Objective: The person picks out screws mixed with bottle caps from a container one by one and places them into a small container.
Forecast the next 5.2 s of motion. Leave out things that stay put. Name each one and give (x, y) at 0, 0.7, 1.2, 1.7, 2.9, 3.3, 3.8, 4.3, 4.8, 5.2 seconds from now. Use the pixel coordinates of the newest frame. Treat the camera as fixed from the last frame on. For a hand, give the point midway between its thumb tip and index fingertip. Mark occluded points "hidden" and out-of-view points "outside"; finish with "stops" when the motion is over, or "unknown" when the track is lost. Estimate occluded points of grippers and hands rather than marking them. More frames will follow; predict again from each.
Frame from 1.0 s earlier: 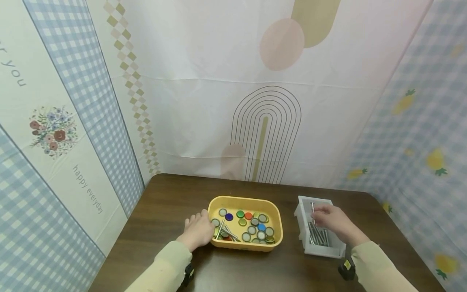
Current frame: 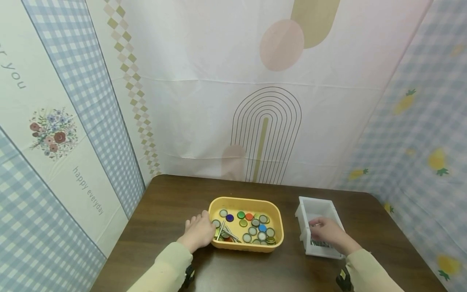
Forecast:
long silver screw: (229, 232) (229, 232) (229, 232) (229, 232) hidden (237, 221) (240, 221) (249, 219) (258, 218) (271, 212)
right hand: (311, 226) (310, 208) (263, 205) (233, 227) (233, 231) (242, 226) (244, 224) (250, 219) (259, 217) (272, 212)

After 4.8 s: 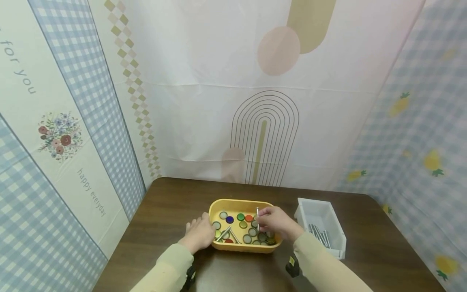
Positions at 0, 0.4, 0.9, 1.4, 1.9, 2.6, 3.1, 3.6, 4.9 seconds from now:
long silver screw: (258, 219) (271, 213) (298, 212) (312, 218) (314, 223) hidden hidden hidden hidden
right hand: (258, 218) (271, 213) (298, 209) (313, 217) (315, 222) (312, 216) (270, 214) (241, 235) (247, 230)

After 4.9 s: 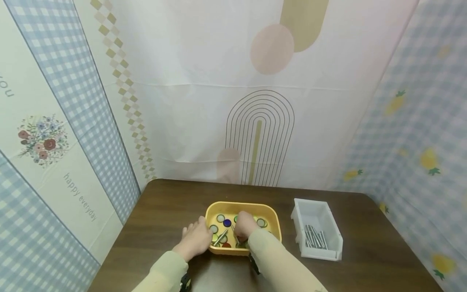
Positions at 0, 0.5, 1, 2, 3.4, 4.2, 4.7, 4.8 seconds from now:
long silver screw: (235, 234) (235, 234) (234, 233) (253, 220) (318, 225) (312, 232) hidden hidden
right hand: (243, 232) (242, 232) (243, 232) (254, 220) (318, 223) (315, 227) (311, 219) (305, 216)

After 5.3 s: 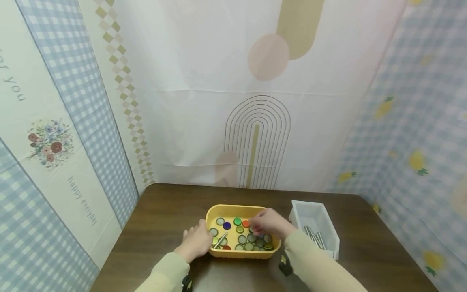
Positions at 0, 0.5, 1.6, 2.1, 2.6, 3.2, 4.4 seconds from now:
long silver screw: (221, 240) (221, 240) (233, 238) (235, 234) (248, 225) (279, 218) hidden
right hand: (253, 224) (231, 234) (233, 229) (238, 227) (248, 220) (279, 214) (316, 224)

